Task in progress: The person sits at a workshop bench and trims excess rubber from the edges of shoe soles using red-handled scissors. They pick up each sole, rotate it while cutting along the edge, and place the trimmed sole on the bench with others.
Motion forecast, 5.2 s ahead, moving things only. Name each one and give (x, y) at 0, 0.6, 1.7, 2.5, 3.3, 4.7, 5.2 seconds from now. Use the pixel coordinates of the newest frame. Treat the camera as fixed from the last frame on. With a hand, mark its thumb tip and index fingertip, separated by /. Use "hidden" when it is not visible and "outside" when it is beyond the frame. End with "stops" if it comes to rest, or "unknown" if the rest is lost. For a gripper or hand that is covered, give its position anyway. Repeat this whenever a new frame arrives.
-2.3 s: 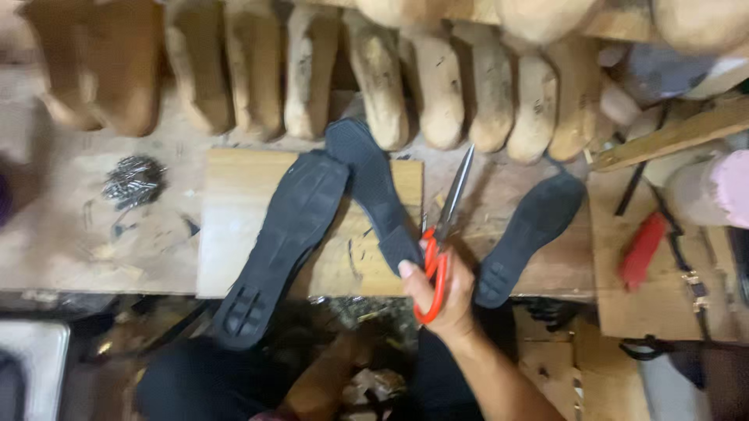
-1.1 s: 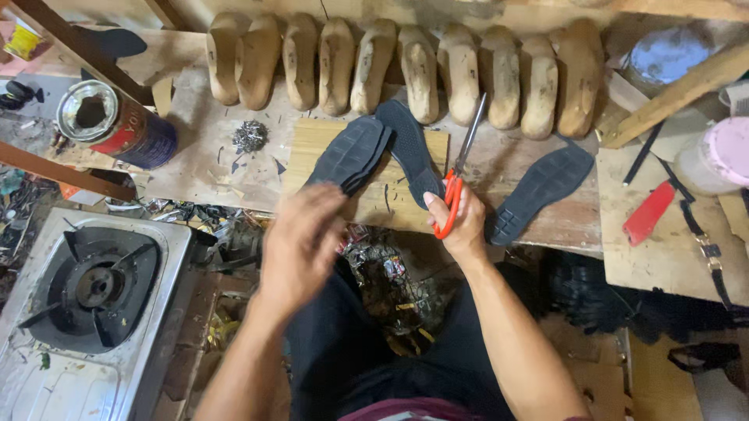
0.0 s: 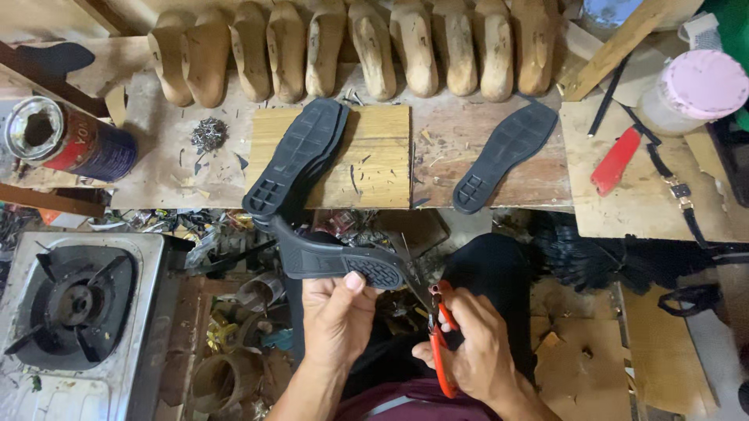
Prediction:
red-handled scissors: (433, 316) (445, 345) (460, 366) (450, 324) (441, 321) (458, 330) (468, 337)
black rubber shoe sole: (331, 257) (312, 268) (311, 253) (377, 276) (382, 278) (375, 297) (378, 306)
left hand: (356, 277)/(341, 241) (352, 301)/(339, 270) (354, 302)/(350, 268) (359, 266)/(353, 240) (377, 284)/(376, 248) (369, 296)/(381, 276) (373, 306)/(387, 284)
right hand: (411, 348)/(436, 292) (438, 386)/(460, 354) (455, 402)/(444, 359) (431, 349)/(453, 332) (428, 352)/(448, 315) (449, 368)/(471, 329) (462, 376)/(472, 329)

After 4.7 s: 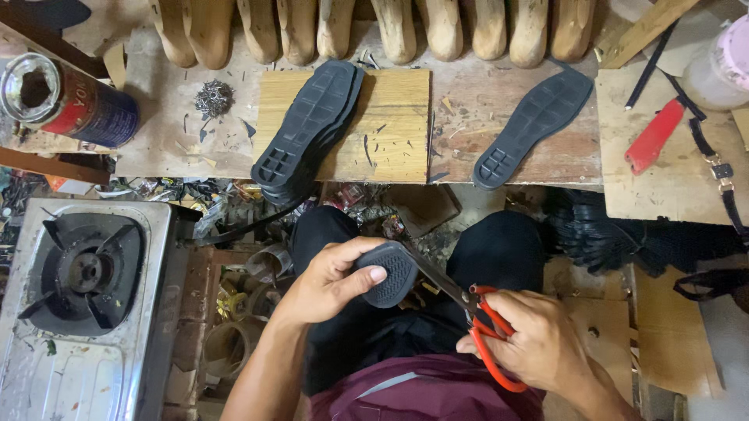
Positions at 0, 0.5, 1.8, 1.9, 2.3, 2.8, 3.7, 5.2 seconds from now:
black rubber shoe sole: (387, 274) (390, 283) (392, 267) (390, 270) (387, 273) (388, 280) (390, 283) (346, 218)
left hand: (381, 273)/(393, 253) (385, 283)/(400, 262) (382, 260)/(387, 246) (382, 264)/(389, 249) (380, 273)/(390, 260) (382, 281)/(394, 267) (385, 284)/(397, 270) (368, 241)/(351, 205)
right hand: (460, 345)/(484, 309) (472, 354)/(484, 308) (454, 340)/(470, 302) (456, 341)/(475, 303) (467, 356)/(487, 319) (466, 358)/(484, 314) (468, 361)/(493, 326) (455, 329)/(476, 289)

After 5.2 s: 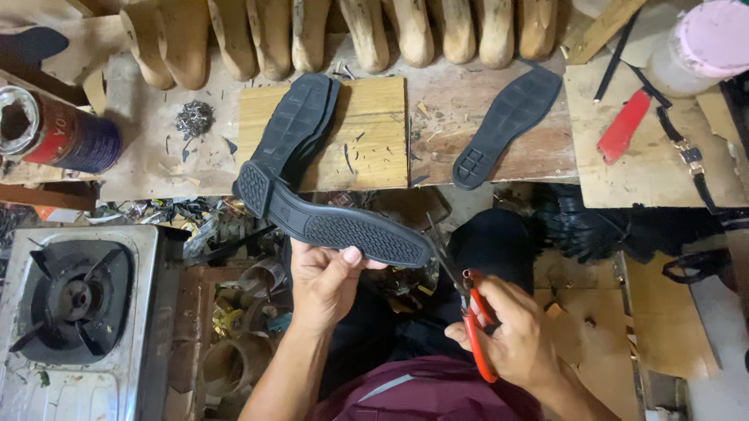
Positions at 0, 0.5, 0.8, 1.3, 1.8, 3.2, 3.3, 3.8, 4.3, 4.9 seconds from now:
red-handled scissors: (466, 299) (468, 308) (469, 311) (466, 313) (471, 306) (445, 333) (446, 330) (447, 319) (434, 297) (459, 312)
black rubber shoe sole: (331, 227) (337, 230) (342, 234) (353, 242) (360, 243) (399, 293) (402, 296) (370, 257) (407, 294) (376, 280)
left hand: (354, 248)/(336, 214) (353, 255)/(338, 218) (357, 261)/(346, 222) (365, 274)/(360, 237) (375, 283)/(374, 248) (393, 282)/(387, 245) (396, 283)/(389, 246) (349, 246)/(356, 228) (388, 277)/(393, 258) (365, 278)/(378, 260)
right hand: (448, 329)/(466, 288) (454, 342)/(476, 307) (456, 344)/(477, 311) (452, 345)/(473, 310) (457, 334)/(479, 318) (431, 331)/(434, 327) (436, 331)/(436, 327) (443, 350)/(446, 325) (420, 315)/(432, 292) (450, 349)/(470, 311)

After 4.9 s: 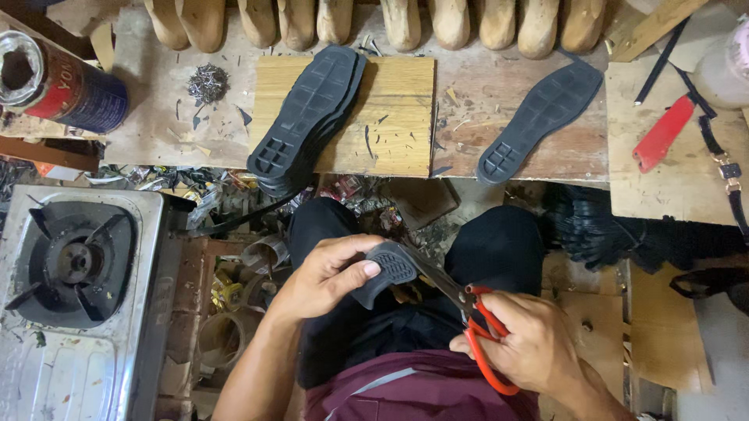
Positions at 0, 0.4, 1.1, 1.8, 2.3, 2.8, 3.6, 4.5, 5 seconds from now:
red-handled scissors: (467, 309) (478, 306) (467, 284) (469, 283) (436, 290) (440, 295) (438, 292) (435, 283) (448, 306)
black rubber shoe sole: (385, 270) (381, 261) (350, 283) (387, 264) (452, 193) (548, 122) (545, 113) (543, 119) (543, 119)
black rubber shoe sole: (303, 110) (303, 110) (303, 110) (303, 110) (303, 110) (303, 110) (303, 110) (315, 102) (469, 217)
left hand: (375, 267)/(389, 249) (367, 266)/(378, 232) (342, 230)/(406, 259) (387, 271)/(380, 210) (431, 204)/(435, 159) (467, 183)/(491, 164) (494, 183)/(503, 166) (307, 150)/(297, 122) (416, 265)/(439, 227)
right hand: (454, 345)/(478, 309) (469, 338)/(487, 306) (455, 307)/(479, 285) (457, 301)/(482, 287) (428, 297)/(445, 284) (428, 293)/(450, 291) (430, 289)/(445, 283) (433, 290)/(451, 290) (440, 288)/(456, 287)

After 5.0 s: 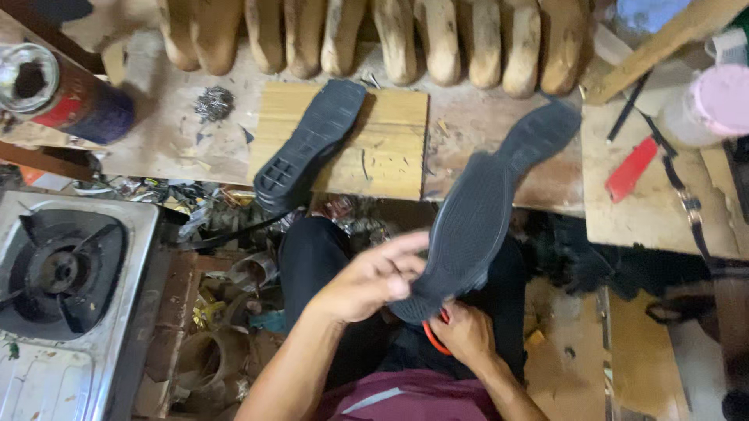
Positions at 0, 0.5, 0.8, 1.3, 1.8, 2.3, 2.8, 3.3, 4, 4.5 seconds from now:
red-handled scissors: (435, 330) (454, 315) (447, 322) (443, 332) (441, 342) (438, 340) (436, 338) (437, 323) (436, 312) (436, 321)
black rubber shoe sole: (459, 237) (340, 209) (342, 215) (372, 249) (370, 249) (372, 264) (364, 258) (385, 283) (380, 268) (381, 274)
left hand: (407, 284)/(429, 248) (366, 229)/(380, 218) (364, 240)/(369, 230) (388, 274)/(390, 248) (380, 257)/(383, 238) (382, 269)/(385, 251) (375, 262)/(374, 238) (394, 291)/(398, 275) (382, 274)/(378, 242) (383, 288)/(382, 254)
right hand: (427, 311)/(443, 311) (442, 324)/(448, 315) (436, 346)/(442, 320) (431, 355)/(441, 331) (423, 354)/(433, 335) (422, 350)/(429, 337) (422, 361)/(427, 328) (430, 337)/(438, 317) (418, 332)/(441, 298) (418, 343)/(440, 317)

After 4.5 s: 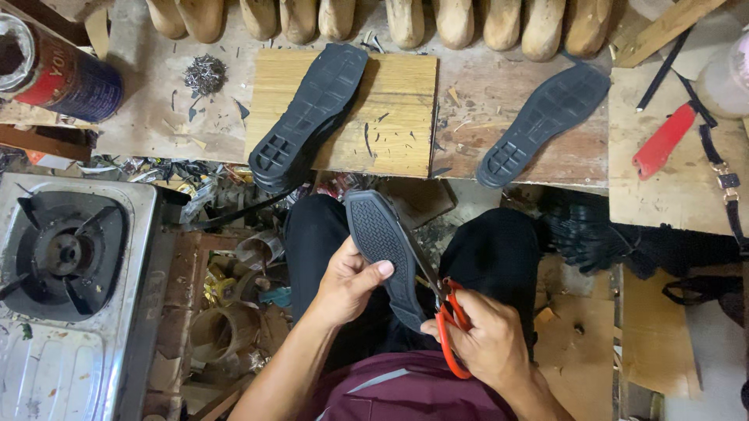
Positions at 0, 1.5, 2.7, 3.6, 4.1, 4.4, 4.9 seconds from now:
red-handled scissors: (444, 302) (447, 297) (460, 304) (474, 310) (473, 295) (518, 252) (467, 282)
black rubber shoe sole: (386, 255) (393, 259) (388, 272) (388, 278) (427, 309) (454, 267) (337, 222)
left hand: (389, 268)/(388, 233) (382, 252)/(395, 239) (378, 273)/(390, 264) (378, 278)/(391, 270) (417, 307)/(432, 290) (411, 326)/(429, 306) (367, 252)/(354, 216)
right hand: (425, 323)/(447, 298) (427, 319)/(454, 301) (444, 344)/(468, 302) (461, 347)/(482, 312) (449, 328)/(459, 296) (473, 277)/(482, 273) (445, 314)/(457, 281)

